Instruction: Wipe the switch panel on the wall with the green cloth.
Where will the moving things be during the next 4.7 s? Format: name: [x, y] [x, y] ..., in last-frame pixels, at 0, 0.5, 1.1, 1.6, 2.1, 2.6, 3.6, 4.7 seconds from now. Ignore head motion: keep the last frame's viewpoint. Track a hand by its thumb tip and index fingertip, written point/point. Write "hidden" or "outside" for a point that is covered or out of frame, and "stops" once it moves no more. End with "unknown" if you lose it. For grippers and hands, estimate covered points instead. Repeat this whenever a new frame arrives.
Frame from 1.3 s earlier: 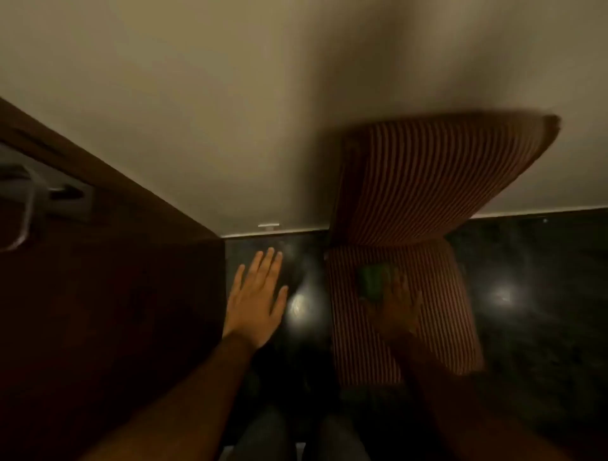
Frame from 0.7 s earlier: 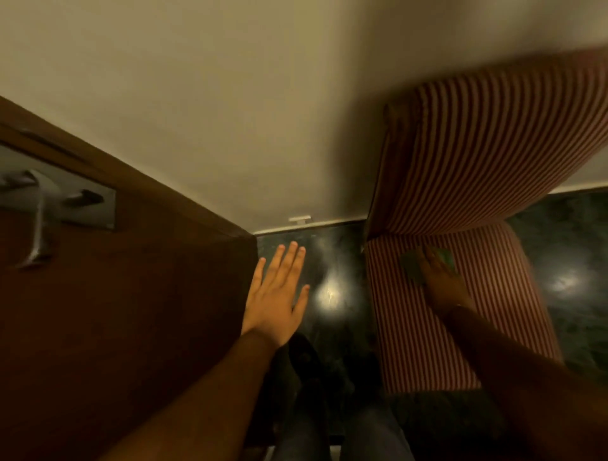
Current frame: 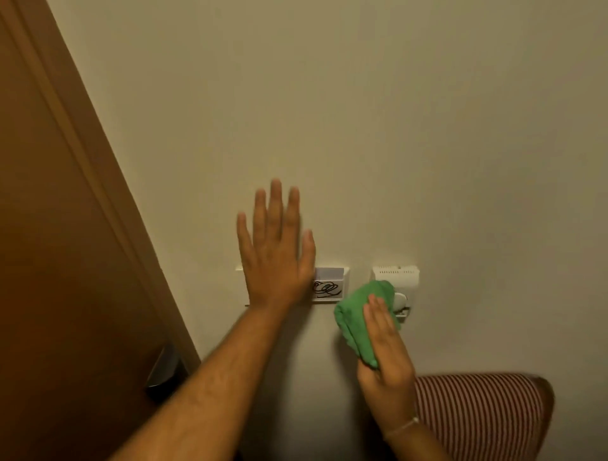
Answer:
green cloth: [364, 318] [335, 319] [334, 314] [323, 310] [305, 313] [310, 309] [321, 303] [342, 300]
left hand: [304, 232]/[286, 188] [289, 162]/[278, 122] [285, 166]/[273, 138] [287, 167]/[276, 148] [284, 168]/[275, 154] [284, 169]/[273, 156] [284, 168]/[273, 151] [286, 165]/[275, 131]
right hand: [371, 343]/[369, 306] [324, 324]/[335, 304] [323, 320]/[332, 300] [309, 316]/[321, 294] [294, 317]/[304, 296] [299, 315]/[308, 293] [314, 309]/[322, 289] [337, 312]/[350, 288]

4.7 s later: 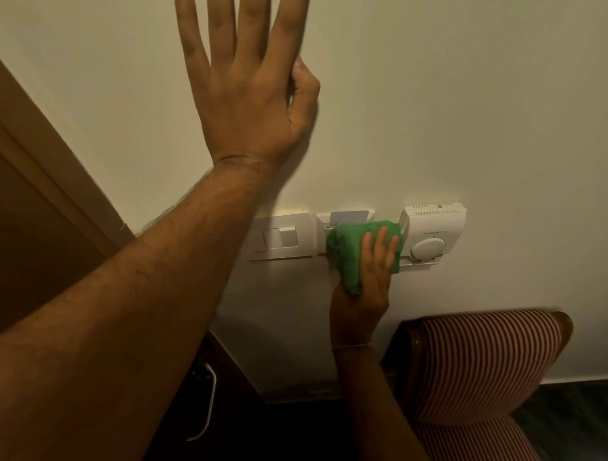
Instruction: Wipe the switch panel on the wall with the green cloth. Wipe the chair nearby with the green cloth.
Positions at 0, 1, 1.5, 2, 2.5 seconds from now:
green cloth: [364, 251] [361, 256] [349, 282] [477, 311] [450, 451]
left hand: [286, 54]/outside [284, 57]/outside [288, 55]/outside [387, 317]/[373, 265] outside/[385, 443]
right hand: [356, 264]/[375, 236] [346, 263]/[361, 243] [345, 298]/[342, 267] [465, 335]/[473, 294] outside/[447, 432]

